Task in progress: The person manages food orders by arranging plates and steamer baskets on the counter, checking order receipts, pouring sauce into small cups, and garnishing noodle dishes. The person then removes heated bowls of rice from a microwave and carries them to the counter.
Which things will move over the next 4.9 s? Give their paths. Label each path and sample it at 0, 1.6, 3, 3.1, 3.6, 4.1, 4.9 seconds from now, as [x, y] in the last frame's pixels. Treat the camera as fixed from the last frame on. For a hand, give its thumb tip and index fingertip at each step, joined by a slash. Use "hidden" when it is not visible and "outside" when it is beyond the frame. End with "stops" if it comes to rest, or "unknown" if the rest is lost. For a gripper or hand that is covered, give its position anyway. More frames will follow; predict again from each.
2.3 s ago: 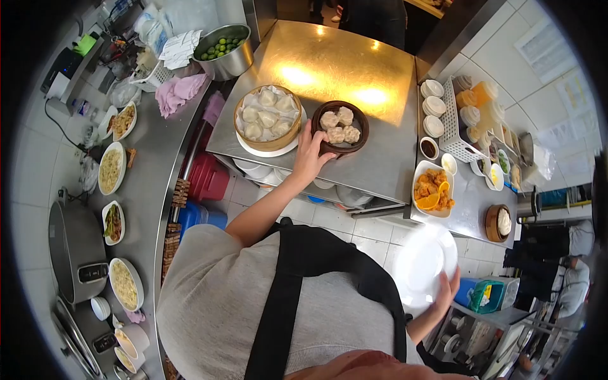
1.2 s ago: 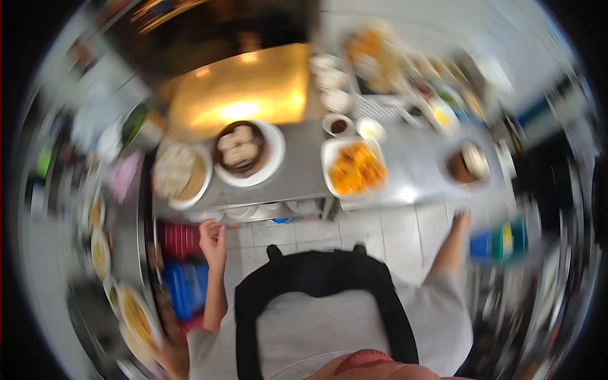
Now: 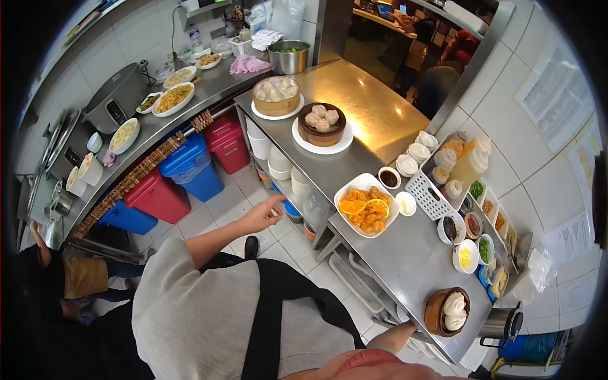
round white plate: hidden [263, 182] [232, 152] [229, 152] [267, 193] [384, 337] hidden
bamboo steamer of white buns: [447, 312] [446, 310] [324, 110] stops
left hand: [280, 218]/[284, 198] [241, 151]/[254, 161] [210, 137]/[218, 143] [208, 137]/[215, 143] [256, 160]/[262, 166] [300, 233]/[306, 235] [273, 140]/[275, 138]
right hand: [423, 324]/[426, 326] [450, 314]/[459, 317] [343, 116]/[348, 116] [345, 116]/[350, 115] [293, 183]/[317, 175] [386, 344]/[385, 347] [398, 303]/[397, 305]

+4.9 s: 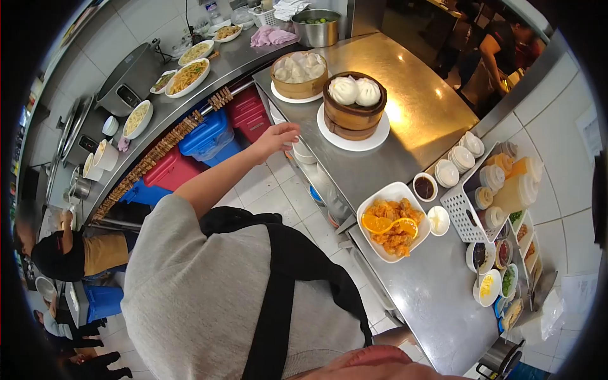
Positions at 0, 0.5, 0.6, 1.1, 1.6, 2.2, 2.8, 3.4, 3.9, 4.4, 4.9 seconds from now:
light bamboo steamer of dumplings: [299, 73] [299, 72] [300, 70] [308, 73] [319, 65] stops
round white plate: [299, 84] [299, 81] [300, 81] [305, 81] [314, 72] stops
printed order receipt: hidden hidden hidden hidden hidden [218, 65] [231, 61] stops
left hand: [292, 131]/[294, 128] [277, 71]/[279, 74] [279, 71]/[280, 74] [282, 66]/[292, 76] [253, 44]/[261, 44] [214, 65]/[205, 62] [232, 68]/[228, 59] stops
right hand: [411, 312]/[409, 312] [296, 188]/[302, 187] [284, 147]/[292, 147] outside outside [219, 31]/[219, 30] [238, 65]/[236, 61] [232, 67]/[229, 64] [233, 68]/[229, 64] [241, 64]/[239, 59] [240, 67]/[241, 64]

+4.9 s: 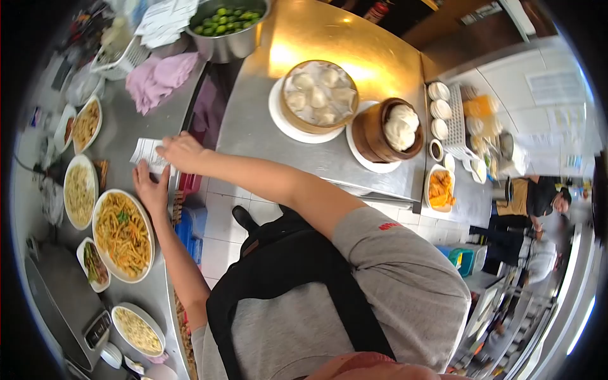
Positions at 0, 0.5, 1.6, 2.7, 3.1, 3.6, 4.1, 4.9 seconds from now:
right hand: [172, 157]/[166, 152] [376, 85]/[371, 74] [421, 128]/[418, 111] [157, 152]/[159, 147] [158, 154]/[159, 147] [159, 153]/[160, 147] [164, 156]/[155, 160] [176, 146]/[161, 146]

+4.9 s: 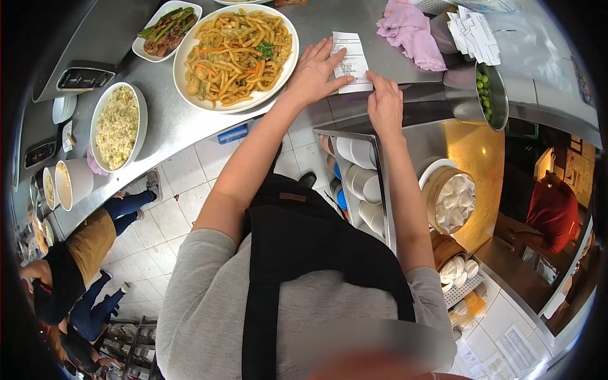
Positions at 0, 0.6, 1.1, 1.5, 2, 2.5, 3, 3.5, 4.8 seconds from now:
printed order receipt: [351, 63] [350, 60] [356, 63] [366, 67] [418, 103] [495, 129] hidden hidden hidden
left hand: [349, 80]/[344, 49] [346, 86]/[347, 53] [349, 87]/[346, 52] [352, 83]/[350, 56] [392, 94]/[408, 74] [479, 126]/[502, 77] [366, 68]/[369, 41] [370, 74]/[371, 44] [392, 105]/[400, 86]
right hand: [375, 93]/[369, 75] [358, 95]/[350, 81] [380, 91]/[373, 77] [372, 104]/[374, 90] [428, 130]/[455, 122] [483, 148]/[507, 138] unknown

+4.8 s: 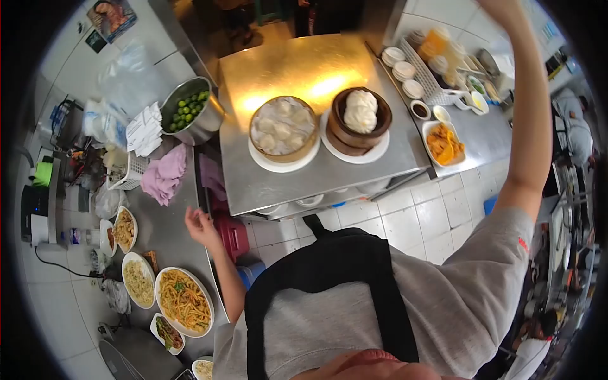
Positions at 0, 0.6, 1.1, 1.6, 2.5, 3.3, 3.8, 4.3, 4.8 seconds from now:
dark bamboo steamer of siomai: [351, 133] [345, 120] [324, 91] stops
round white plate: [354, 136] [345, 122] [327, 93] stops
bamboo steamer of white buns: [360, 116] [342, 101] [326, 73] stops
light bamboo steamer of dumplings: [284, 129] [274, 115] [262, 97] stops
round white plate: [284, 142] [277, 129] [264, 107] stops
small cup of dark sauce: [420, 110] [420, 110] [420, 110] [417, 109] [383, 81] [382, 76] stops
left hand: [202, 209]/[189, 204] [273, 153]/[254, 148] [254, 137]/[243, 141] [329, 147]/[319, 145] [291, 225]/[275, 228] [269, 243]/[270, 243] [271, 235]/[271, 235] [257, 252]/[261, 249] [263, 207]/[264, 203]
right hand: outside [368, 131]/[374, 115] [373, 87]/[375, 88] [419, 120]/[422, 100] [378, 87]/[382, 70] [470, 97]/[473, 94] [465, 150]/[459, 147] [458, 155]/[453, 150] [458, 156]/[451, 150]

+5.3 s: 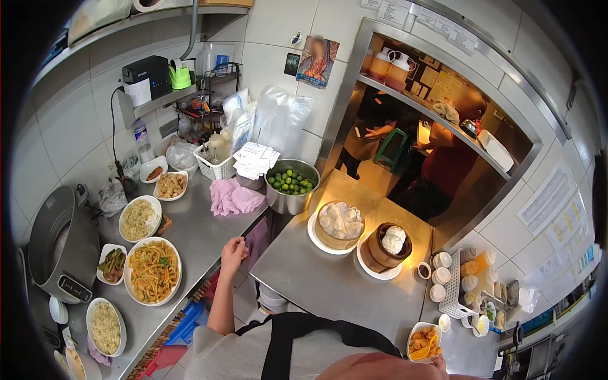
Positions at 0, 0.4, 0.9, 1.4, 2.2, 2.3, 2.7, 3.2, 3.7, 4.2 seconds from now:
square white dish of orange chicken: [424, 343] [396, 322] [378, 297] stops
printed order receipt: [392, 12] [392, 12] [392, 12] [392, 12] [333, 169] [324, 191] [295, 261] [300, 264] [291, 259] [293, 261]
left hand: [243, 241]/[244, 239] [260, 211]/[262, 210] [271, 182]/[278, 176] [245, 210]/[250, 203] [243, 217]/[246, 211] [253, 215]/[255, 204] [293, 256]/[295, 241] [292, 261]/[303, 249] [280, 267]/[285, 250] [281, 273]/[283, 251]
right hand: [434, 356]/[433, 348] [408, 340]/[407, 328] [418, 306]/[418, 309] [399, 31]/[403, 29] [396, 27]/[398, 24] [373, 66]/[369, 61] [333, 279]/[333, 271] [403, 315]/[414, 311] [292, 280]/[287, 266] [309, 273]/[304, 260]

